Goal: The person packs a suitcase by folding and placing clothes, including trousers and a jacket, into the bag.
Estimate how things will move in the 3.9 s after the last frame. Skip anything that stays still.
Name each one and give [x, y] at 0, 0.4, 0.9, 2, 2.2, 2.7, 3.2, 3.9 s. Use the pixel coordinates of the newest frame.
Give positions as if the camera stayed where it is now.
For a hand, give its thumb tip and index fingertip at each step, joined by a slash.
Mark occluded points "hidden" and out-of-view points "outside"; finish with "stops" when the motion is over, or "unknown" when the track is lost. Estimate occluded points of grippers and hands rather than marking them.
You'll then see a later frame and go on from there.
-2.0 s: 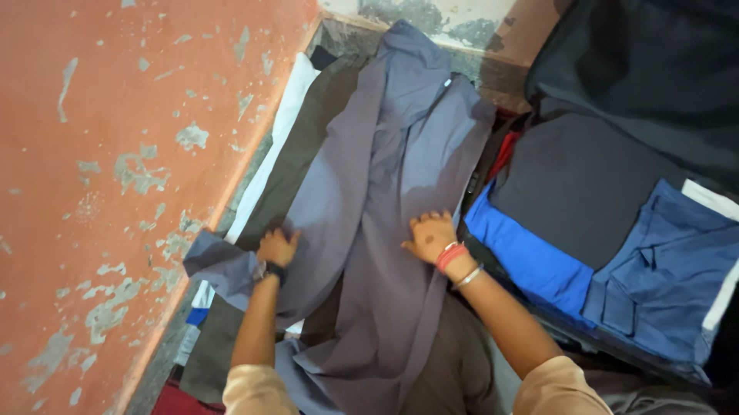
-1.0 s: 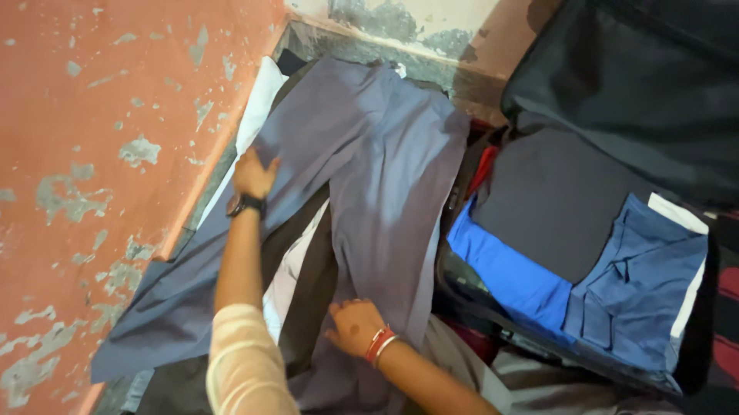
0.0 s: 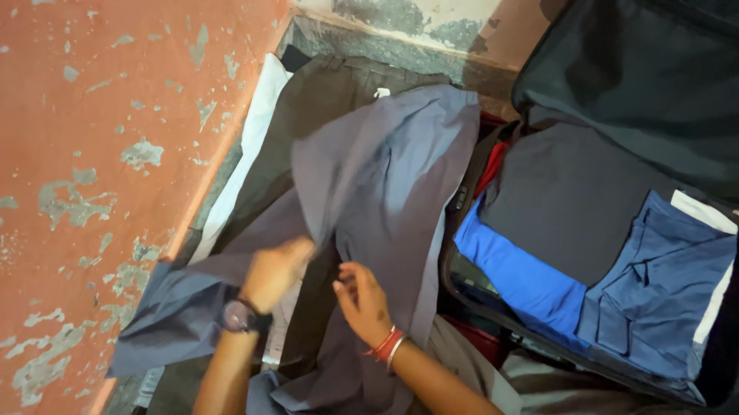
grey-blue trousers: [364, 225] [350, 228] [330, 271] [339, 147] [343, 144] [359, 182] [351, 183] [343, 203]
left hand: [298, 258]/[304, 249] [323, 190]/[308, 194] [300, 368]/[326, 364] [185, 3]/outside [304, 88]/[294, 36] [245, 229]/[231, 226] [180, 279]/[166, 266] [267, 370]/[253, 366]
right hand: [336, 286]/[341, 270] [333, 286]/[338, 271] [426, 251]/[416, 198] [455, 75]/[489, 36] [416, 96]/[441, 52] [403, 212]/[412, 192] [415, 201]/[415, 188] [331, 286]/[329, 281]

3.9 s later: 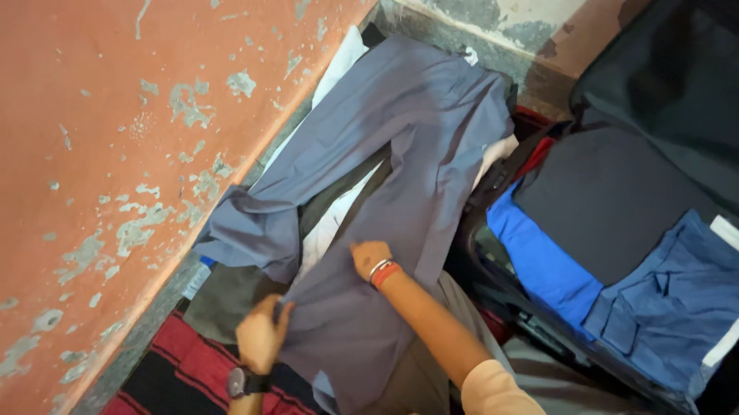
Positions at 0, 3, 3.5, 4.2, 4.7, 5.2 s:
grey-blue trousers: [387, 179] [388, 153] [367, 137] [354, 127] [359, 136] [364, 152]
left hand: [291, 307]/[279, 301] [344, 80]/[325, 73] [362, 4]/outside [375, 209]/[371, 180] [333, 220]/[324, 200] [286, 276]/[272, 260]

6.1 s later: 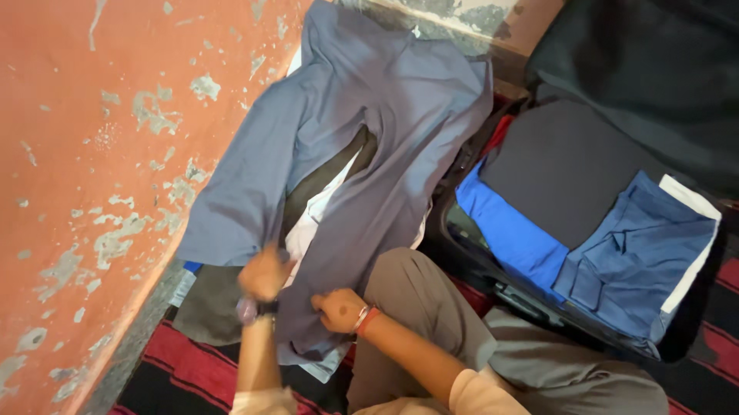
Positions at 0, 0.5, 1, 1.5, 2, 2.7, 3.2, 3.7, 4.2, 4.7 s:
grey-blue trousers: [352, 161] [352, 135] [352, 137] [353, 148] [356, 152] [347, 152] [343, 165] [356, 170] [348, 167] [350, 162]
left hand: [302, 261]/[281, 245] [374, 161]/[362, 163] [383, 165]/[373, 168] [341, 150]/[323, 127] [268, 261]/[270, 261] [209, 264]/[207, 256] [238, 310]/[208, 306] [237, 275]/[206, 272] [191, 273]/[162, 265] [329, 224]/[298, 202]
right hand: [324, 315]/[319, 306] [322, 324]/[316, 312] [323, 330]/[315, 313] [325, 328]/[316, 305] [333, 304]/[332, 292] [325, 317]/[331, 306] [318, 306]/[321, 299] [321, 312]/[325, 306] [320, 314]/[325, 308] [316, 312]/[320, 305]

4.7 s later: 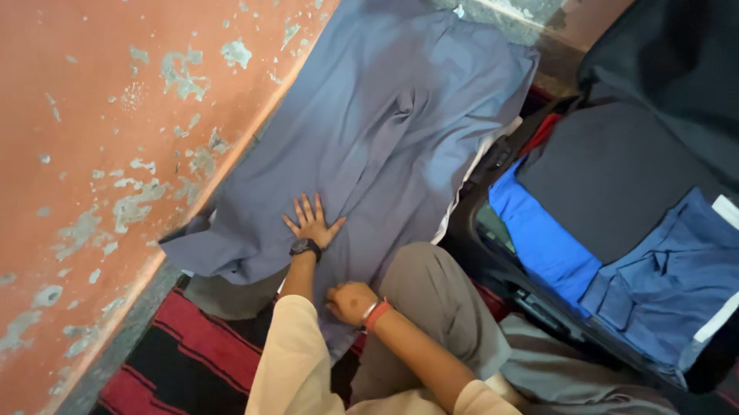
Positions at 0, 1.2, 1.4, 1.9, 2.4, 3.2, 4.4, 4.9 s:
grey-blue trousers: [369, 156] [381, 154] [370, 149] [358, 178] [371, 163] stops
left hand: [346, 219]/[314, 194] [170, 290]/[151, 285] [184, 283]/[174, 282] [342, 253]/[336, 245] [583, 244]/[586, 235] [562, 236]/[579, 205] [560, 230]/[577, 200] [560, 230]/[577, 201]
right hand: [330, 309]/[334, 301] [347, 354]/[344, 350] [345, 356]/[344, 351] [403, 392]/[395, 368] [610, 285]/[621, 276] [637, 240]/[639, 251] [582, 239]/[609, 218] [578, 241]/[607, 218]

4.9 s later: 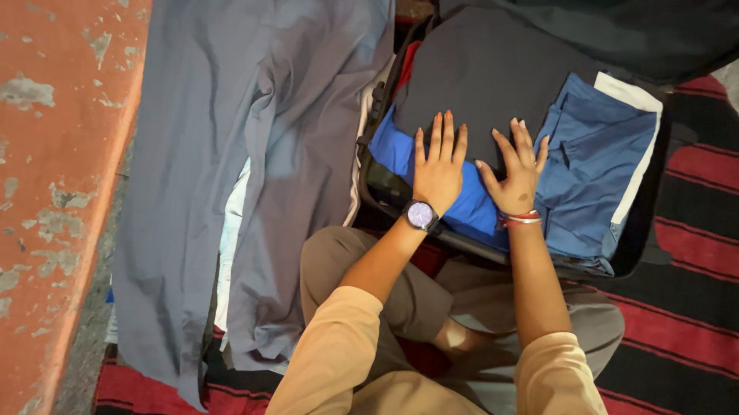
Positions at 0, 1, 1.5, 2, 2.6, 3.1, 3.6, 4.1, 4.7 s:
dark grey garment: [485, 83] [485, 83] [485, 83] [482, 87] [501, 75] [491, 87] [491, 87] [491, 87] [475, 104]
left hand: [457, 158]/[461, 123] [462, 169]/[463, 128] [459, 162]/[466, 126] [459, 169]/[451, 148] [437, 179]/[424, 174] [411, 179]/[400, 183] [372, 140]/[377, 135] [393, 143]/[399, 140] [381, 126]/[412, 134]
right hand: [477, 163]/[495, 131] [607, 378]/[631, 324] [596, 276]/[638, 234] [463, 171]/[489, 123] [523, 142]/[526, 129] [423, 208]/[441, 147] [449, 173]/[453, 139] [452, 175]/[459, 142] [488, 182]/[486, 144]

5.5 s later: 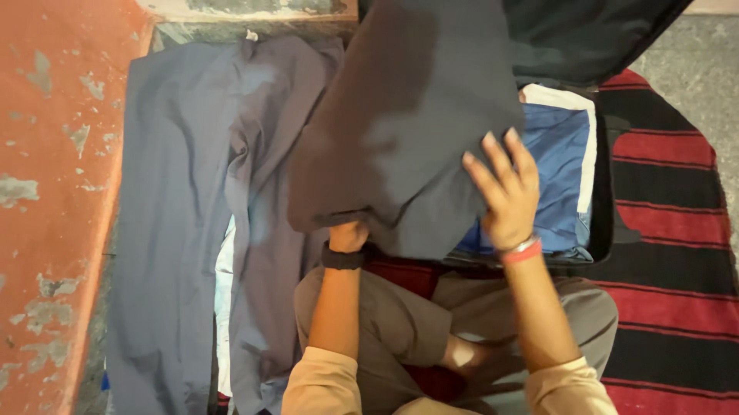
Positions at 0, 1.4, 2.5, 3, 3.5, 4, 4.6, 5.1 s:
dark grey garment: [410, 133] [482, 152] [489, 146] [468, 158] [434, 179] [423, 176] stops
left hand: [368, 203]/[363, 186] [503, 261]/[528, 233] [398, 154]/[366, 142] [418, 205]/[403, 181] [403, 167]/[378, 143] [428, 182]/[401, 148] [423, 182]/[391, 187] [429, 183]/[415, 173]
right hand: [488, 187]/[469, 157] [581, 190]/[555, 166] [574, 176]/[557, 158] [544, 180]/[536, 165] [515, 182]/[540, 162] [471, 233]/[509, 168] [457, 216]/[494, 170] [454, 230]/[480, 176]

